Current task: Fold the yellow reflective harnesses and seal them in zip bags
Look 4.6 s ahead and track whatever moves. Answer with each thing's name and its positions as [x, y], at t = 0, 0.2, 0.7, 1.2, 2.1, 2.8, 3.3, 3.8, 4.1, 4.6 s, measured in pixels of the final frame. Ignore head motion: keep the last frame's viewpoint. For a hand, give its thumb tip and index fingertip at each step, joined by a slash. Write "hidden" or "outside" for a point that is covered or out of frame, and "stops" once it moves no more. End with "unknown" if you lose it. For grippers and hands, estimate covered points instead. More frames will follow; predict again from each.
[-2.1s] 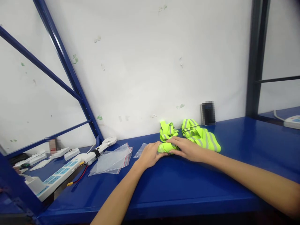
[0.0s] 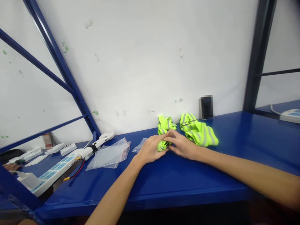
yellow reflective harness: [163, 146] [162, 142] [157, 145] [152, 148] [159, 157] [163, 163] [174, 160] [181, 165] [181, 163] [181, 161]
clear zip bag: [140, 146] [140, 146] [143, 148] [156, 147] [159, 155] [161, 162] [174, 159] [181, 163] [181, 162] [181, 159]
left hand: [167, 149]/[168, 136] [166, 147]/[167, 135] [164, 145]/[169, 133] [147, 131]/[152, 126] [162, 143]/[153, 145] [163, 147]/[156, 148] [168, 148]/[166, 146] [164, 147]/[161, 150] [163, 146]/[161, 149] [159, 143]/[159, 146]
right hand: [169, 146]/[161, 141] [168, 144]/[162, 138] [169, 154]/[160, 145] [166, 151]/[157, 152] [173, 145]/[175, 148] [169, 149]/[176, 149] [173, 143]/[167, 138] [169, 142]/[170, 148] [169, 144]/[169, 148] [169, 145]/[168, 146]

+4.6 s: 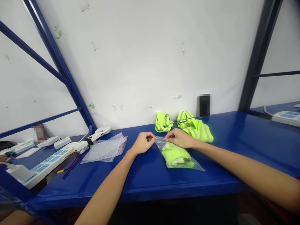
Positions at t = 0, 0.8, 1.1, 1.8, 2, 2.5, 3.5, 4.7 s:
yellow reflective harness: [177, 156] [177, 158] [176, 159] [175, 161] [174, 160] [176, 163] [166, 170] [123, 129]
clear zip bag: [177, 154] [177, 158] [176, 159] [176, 162] [175, 161] [177, 164] [162, 163] [124, 130]
yellow reflective harness: [163, 122] [163, 122] [163, 122] [163, 122] [163, 122] [163, 122] [163, 122] [160, 147]
left hand: [155, 138]/[156, 141] [159, 136]/[159, 140] [161, 137]/[161, 138] [162, 136]/[162, 139] [162, 137]/[163, 139] [163, 141]/[159, 146] [138, 143]/[137, 147] [155, 140]/[157, 134]
right hand: [166, 140]/[164, 142] [164, 136]/[164, 138] [164, 136]/[165, 138] [165, 137]/[165, 139] [165, 138]/[165, 140] [165, 141]/[166, 143] [162, 134]/[176, 137] [168, 152]/[154, 140]

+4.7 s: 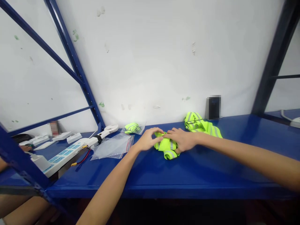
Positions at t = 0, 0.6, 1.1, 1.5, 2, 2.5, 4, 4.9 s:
yellow reflective harness: [167, 146] [172, 149] [173, 150] [177, 149] [180, 149] [161, 126] [168, 170] [173, 172]
left hand: [164, 138]/[166, 133] [164, 138]/[158, 122] [160, 125]/[161, 119] [158, 130]/[160, 119] [169, 135]/[172, 112] [149, 51]/[156, 68] [156, 125]/[158, 121] [166, 136]/[164, 134]
right hand: [176, 152]/[162, 139] [175, 131]/[170, 131] [176, 140]/[166, 131] [175, 123]/[173, 122] [179, 114]/[175, 112] [189, 39]/[170, 83] [178, 128]/[169, 123] [180, 131]/[168, 124]

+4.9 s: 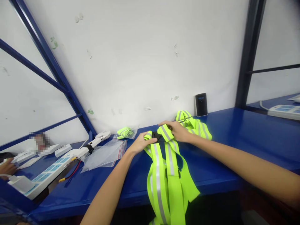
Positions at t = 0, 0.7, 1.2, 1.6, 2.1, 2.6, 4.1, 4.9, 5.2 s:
yellow reflective harness: [168, 174] [164, 176] [163, 176] [163, 176] [159, 163] [151, 160] [174, 167] [172, 176] [172, 177]
left hand: [156, 139]/[155, 136] [150, 131]/[150, 129] [148, 131]/[151, 126] [147, 133]/[149, 130] [132, 115]/[128, 109] [128, 106]/[110, 85] [154, 128]/[153, 123] [156, 135]/[155, 128] [157, 134]/[156, 127]
right hand: [171, 132]/[158, 126] [166, 137]/[157, 122] [163, 137]/[155, 129] [169, 136]/[162, 129] [172, 159]/[165, 152] unknown

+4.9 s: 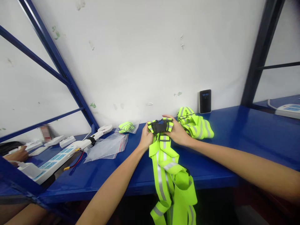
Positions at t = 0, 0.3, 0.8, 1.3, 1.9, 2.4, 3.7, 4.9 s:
yellow reflective harness: [171, 170] [171, 171] [168, 171] [168, 170] [164, 172] [171, 141] [148, 120] [157, 126]
left hand: [157, 130]/[156, 124] [158, 130]/[157, 123] [160, 132]/[158, 125] [156, 130]/[156, 122] [149, 119]/[152, 114] [144, 151]/[156, 146] [125, 141]/[125, 137] [119, 136]/[118, 136]
right hand: [162, 131]/[162, 116] [162, 131]/[162, 118] [160, 134]/[163, 115] [163, 128]/[159, 124] [163, 130]/[155, 123] [162, 56]/[166, 61] [168, 82]/[172, 86] [182, 83]/[175, 82]

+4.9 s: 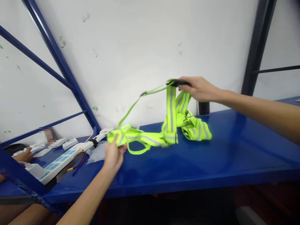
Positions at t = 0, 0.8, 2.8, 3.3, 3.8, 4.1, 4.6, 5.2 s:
yellow reflective harness: [157, 128] [155, 135] [171, 142] [167, 164] [165, 163] [165, 161] [167, 162] [167, 164]
left hand: [121, 137]/[121, 137] [90, 181]/[96, 172] [124, 180]/[147, 156] [158, 129]/[154, 120] [154, 131]/[153, 123] [152, 131]/[155, 119] [155, 123]/[157, 120] [158, 129]/[160, 126]
right hand: [180, 88]/[174, 86] [189, 59]/[181, 59] [162, 84]/[158, 88] [159, 127]/[153, 119] [161, 132]/[162, 134] [161, 128]/[159, 129] stops

